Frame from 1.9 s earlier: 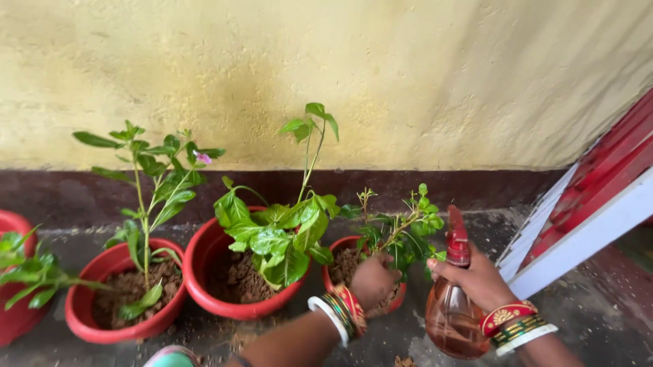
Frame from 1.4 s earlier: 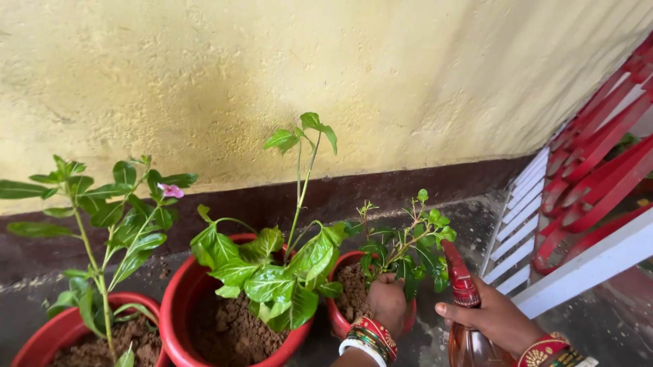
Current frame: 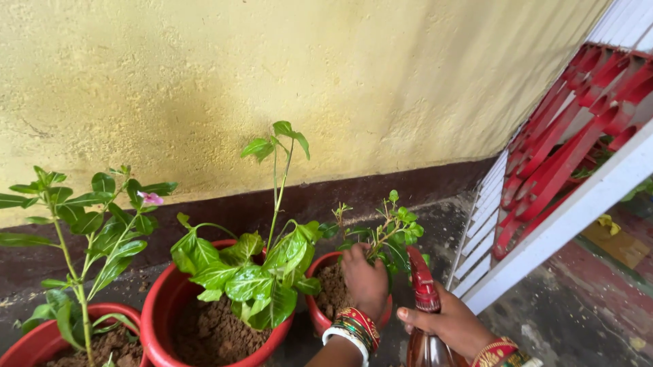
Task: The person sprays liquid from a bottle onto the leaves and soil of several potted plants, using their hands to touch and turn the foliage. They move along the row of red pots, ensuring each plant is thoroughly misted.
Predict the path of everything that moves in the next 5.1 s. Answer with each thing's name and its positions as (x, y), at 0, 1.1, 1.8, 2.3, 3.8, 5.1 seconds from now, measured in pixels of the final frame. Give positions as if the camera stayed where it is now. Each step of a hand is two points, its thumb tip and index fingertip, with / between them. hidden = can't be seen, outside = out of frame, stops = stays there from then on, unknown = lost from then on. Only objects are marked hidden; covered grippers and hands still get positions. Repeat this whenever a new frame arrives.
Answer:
brown translucent spray bottle with red nozzle: (430, 332) (410, 327) (415, 328) (415, 332) (445, 340) (439, 331)
left hand: (377, 262)/(365, 247) (361, 251)/(363, 254) (362, 255)/(363, 258) (361, 253)/(362, 253) (413, 298)/(402, 290) (380, 274)/(384, 273)
right hand: (402, 312)/(411, 294) (385, 311)/(389, 290) (388, 310)/(392, 297) (389, 317)/(392, 296) (420, 322)/(419, 300) (414, 315)/(416, 285)

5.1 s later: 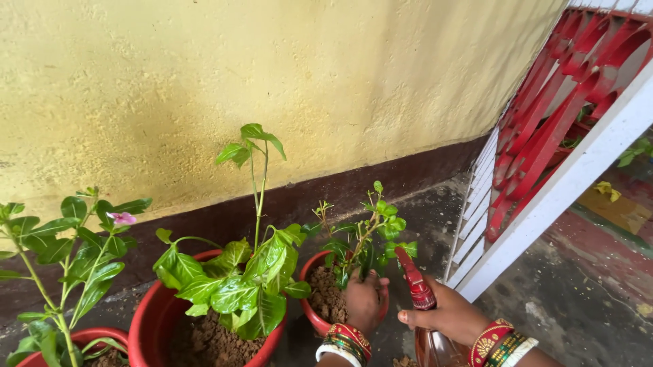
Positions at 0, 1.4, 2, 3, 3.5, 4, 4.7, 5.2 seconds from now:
left hand: (369, 271)/(374, 270) (376, 264)/(387, 272) (384, 281)/(384, 290) (369, 276)/(372, 276) (380, 283)/(376, 272) (379, 274)/(382, 270) (380, 274)/(384, 274) (385, 278)/(385, 274)
right hand: (402, 315)/(404, 281) (396, 316)/(396, 292) (404, 312)/(405, 282) (398, 318)/(395, 287) (396, 318)/(396, 292) (394, 317)/(386, 291) (397, 316)/(386, 284) (400, 308)/(400, 289)

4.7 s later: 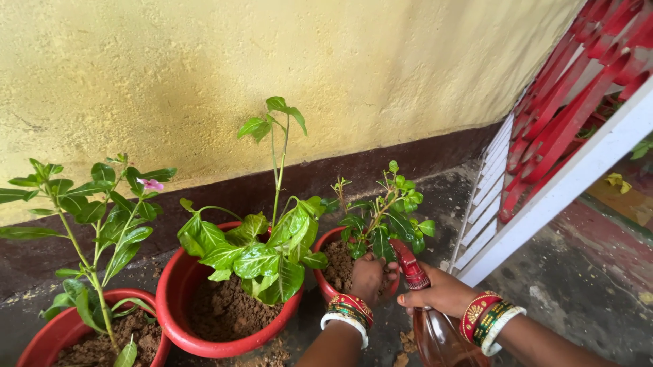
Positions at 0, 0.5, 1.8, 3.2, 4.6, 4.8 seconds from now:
brown translucent spray bottle with red nozzle: (426, 310) (435, 311) (420, 312) (416, 319) (428, 320) (434, 314)
left hand: (383, 260)/(387, 259) (388, 264)/(389, 260) (354, 246)/(326, 235) (371, 257)/(373, 255) (364, 257)/(372, 252) (359, 260)/(372, 265)
right hand: (400, 301)/(391, 269) (404, 294)/(405, 275) (391, 297)/(389, 271) (386, 307)/(380, 280) (397, 308)/(398, 283) (405, 300)/(405, 280)

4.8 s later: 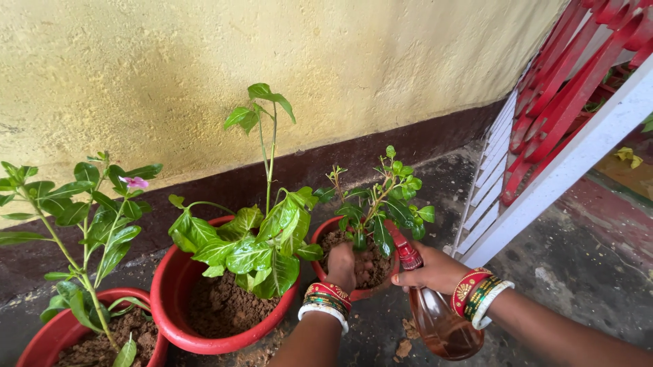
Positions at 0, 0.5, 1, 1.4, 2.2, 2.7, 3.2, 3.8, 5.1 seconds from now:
brown translucent spray bottle with red nozzle: (424, 294) (428, 299) (431, 297) (426, 295) (430, 293) (425, 291) (379, 294) (361, 317) (345, 318)
left hand: (350, 244)/(364, 248) (382, 254)/(386, 255) (381, 245)/(386, 246) (384, 242)/(383, 243) (383, 243)/(382, 243) (380, 252)/(394, 263) (401, 319)/(381, 278) (378, 317)/(370, 264) (368, 315)/(349, 254)
right hand: (394, 281)/(396, 261) (398, 286)/(401, 261) (400, 285)/(401, 259) (398, 282)/(399, 256) (402, 272)/(402, 248) (395, 265)/(399, 257) (350, 266)/(365, 244) (342, 290)/(366, 247) (387, 233)/(389, 225)

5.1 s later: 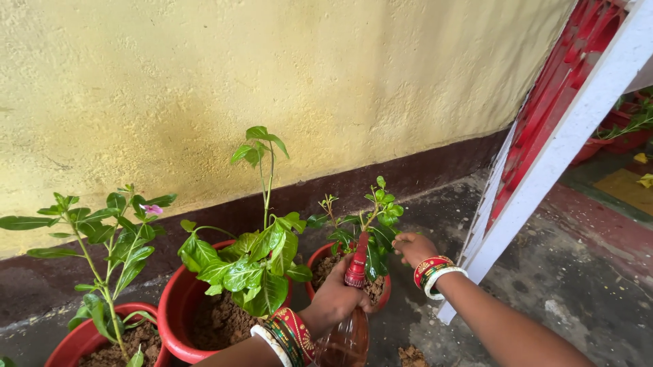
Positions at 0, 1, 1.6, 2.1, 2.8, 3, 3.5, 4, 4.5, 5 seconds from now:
left hand: (368, 306)/(355, 257) (374, 305)/(360, 260) (373, 303)/(359, 265) (372, 304)/(357, 260) (367, 306)/(354, 253) (364, 307)/(351, 255) (367, 314)/(358, 273) (368, 315)/(358, 276) stops
right hand: (394, 243)/(398, 237) (377, 245)/(380, 256) (374, 252)/(377, 257) (375, 252)/(379, 258) (392, 265)/(394, 262) (389, 265)/(386, 270) (384, 266)/(383, 262) stops

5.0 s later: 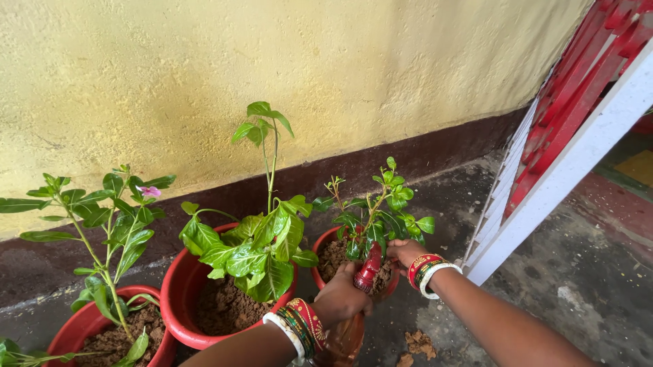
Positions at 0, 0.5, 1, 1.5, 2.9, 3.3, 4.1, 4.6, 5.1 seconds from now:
brown translucent spray bottle with red nozzle: (353, 308) (357, 310) (356, 311) (357, 311) (371, 278) (387, 281) (392, 303) (403, 306) (400, 312)
left hand: (369, 311)/(361, 268) (374, 310)/(359, 267) (375, 312)/(360, 266) (374, 313)/(362, 266) (393, 266)/(365, 220) (417, 266)/(380, 213) (396, 253)/(382, 240) (342, 272)/(345, 269) (369, 265)/(374, 255)
right hand: (386, 252)/(383, 249) (385, 251)/(382, 251) (386, 251)/(382, 252) (385, 252)/(382, 252) (371, 305)/(370, 241) (375, 288)/(388, 223) (383, 285)/(382, 273) (379, 289)/(385, 282) (380, 300)/(379, 286)

